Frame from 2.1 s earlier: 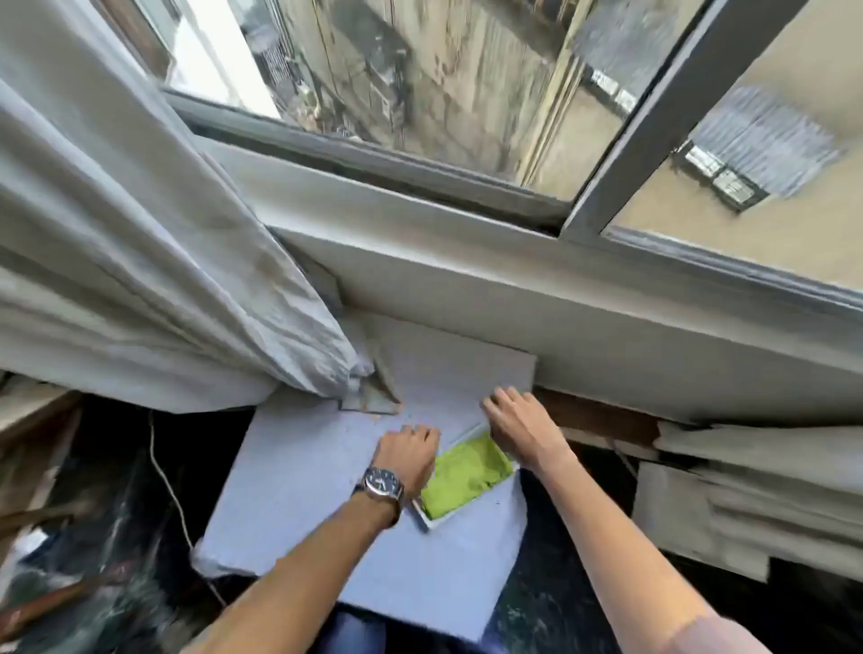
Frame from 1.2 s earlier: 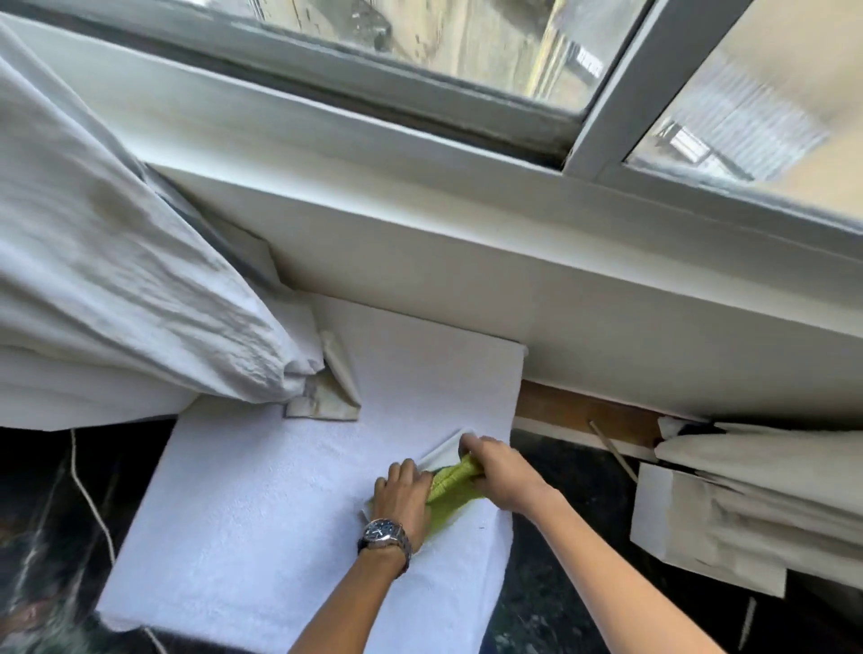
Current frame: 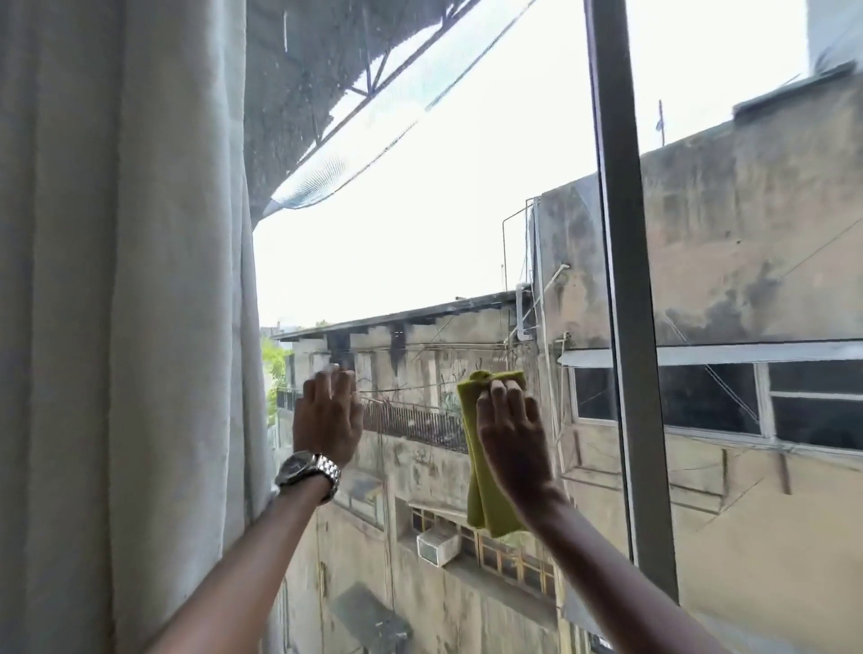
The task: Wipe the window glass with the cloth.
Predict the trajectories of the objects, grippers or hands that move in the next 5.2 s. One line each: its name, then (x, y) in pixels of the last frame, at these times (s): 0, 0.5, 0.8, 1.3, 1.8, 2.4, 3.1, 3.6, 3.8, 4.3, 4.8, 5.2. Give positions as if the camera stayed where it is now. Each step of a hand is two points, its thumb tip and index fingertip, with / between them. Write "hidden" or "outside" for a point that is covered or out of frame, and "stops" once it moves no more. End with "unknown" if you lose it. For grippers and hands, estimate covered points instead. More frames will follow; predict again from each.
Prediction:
yellow-green cleaning cloth: (498, 452) (468, 411) (432, 484) (460, 411) (484, 426) (479, 464) (477, 435) (442, 424) (433, 455) (420, 382) (437, 370) (442, 369)
left hand: (356, 403)/(345, 383) (338, 381)/(336, 349) (335, 381)/(334, 349) (338, 384)/(332, 350) (338, 384)/(333, 351) (337, 385)/(332, 352) (339, 385)/(332, 352) (338, 383)/(332, 350) (337, 383)/(332, 349) (338, 383)/(334, 350) (331, 382)/(329, 349) (330, 382)/(328, 350)
right hand: (492, 431)/(497, 404) (427, 393)/(466, 346) (384, 498)/(393, 439) (403, 397)/(444, 349) (432, 415)/(470, 363) (445, 515)/(419, 452) (440, 413)/(483, 371) (408, 410)/(431, 369) (411, 444)/(399, 427) (410, 344)/(406, 319) (419, 338)/(412, 322) (423, 342)/(407, 324)

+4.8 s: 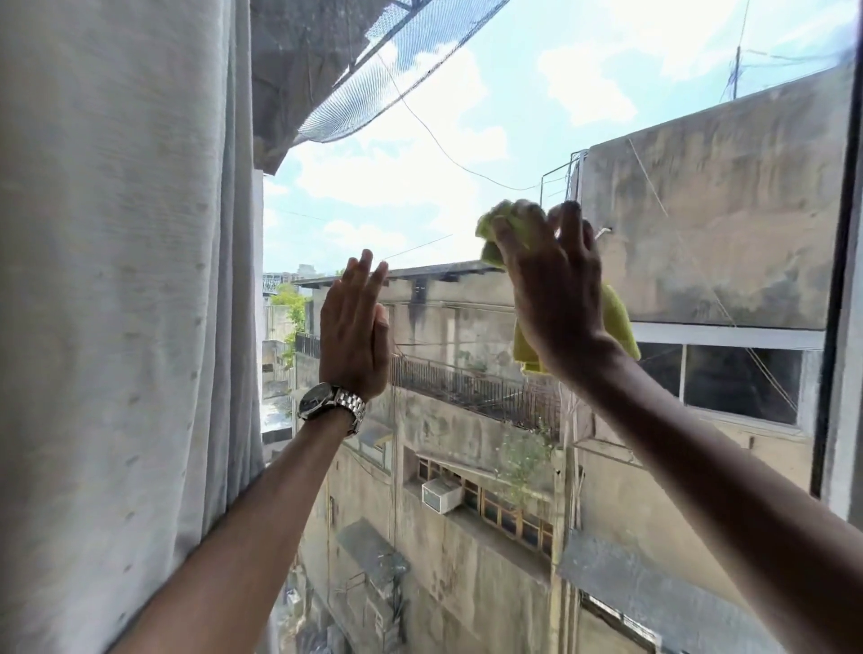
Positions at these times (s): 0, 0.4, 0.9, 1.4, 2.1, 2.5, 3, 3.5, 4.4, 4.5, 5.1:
yellow-green cleaning cloth: (553, 294) (559, 293) (490, 449) (575, 429) (596, 348) (584, 348) (542, 307) (588, 318) (474, 275) (446, 388) (538, 558)
left hand: (377, 306)/(377, 262) (375, 307)/(374, 262) (376, 307)/(377, 263) (379, 309)/(375, 263) (382, 308)/(378, 264) (382, 310)/(379, 266) (372, 308)/(365, 266) (378, 309)/(367, 267) (359, 307)/(349, 270) (341, 314)/(339, 284) (579, 633)/(551, 577)
right hand: (519, 248)/(506, 224) (519, 256)/(498, 228) (444, 415)/(421, 401) (518, 429)/(483, 425) (532, 325)/(496, 299) (527, 332)/(489, 313) (482, 297)/(449, 270) (619, 232)/(621, 186) (428, 273)/(461, 211) (406, 389)/(415, 325) (556, 483)/(529, 424)

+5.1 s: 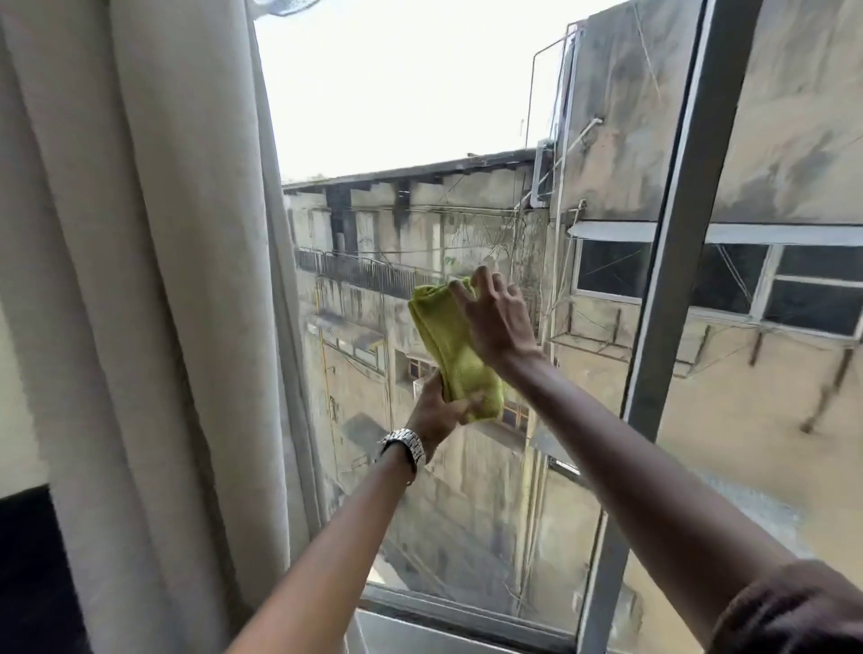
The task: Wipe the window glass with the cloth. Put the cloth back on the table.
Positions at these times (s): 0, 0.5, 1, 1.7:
yellow-green cleaning cloth: (456, 351) outside outside outside
left hand: (485, 398)/(474, 376) outside outside outside
right hand: (476, 317)/(460, 280) outside outside outside

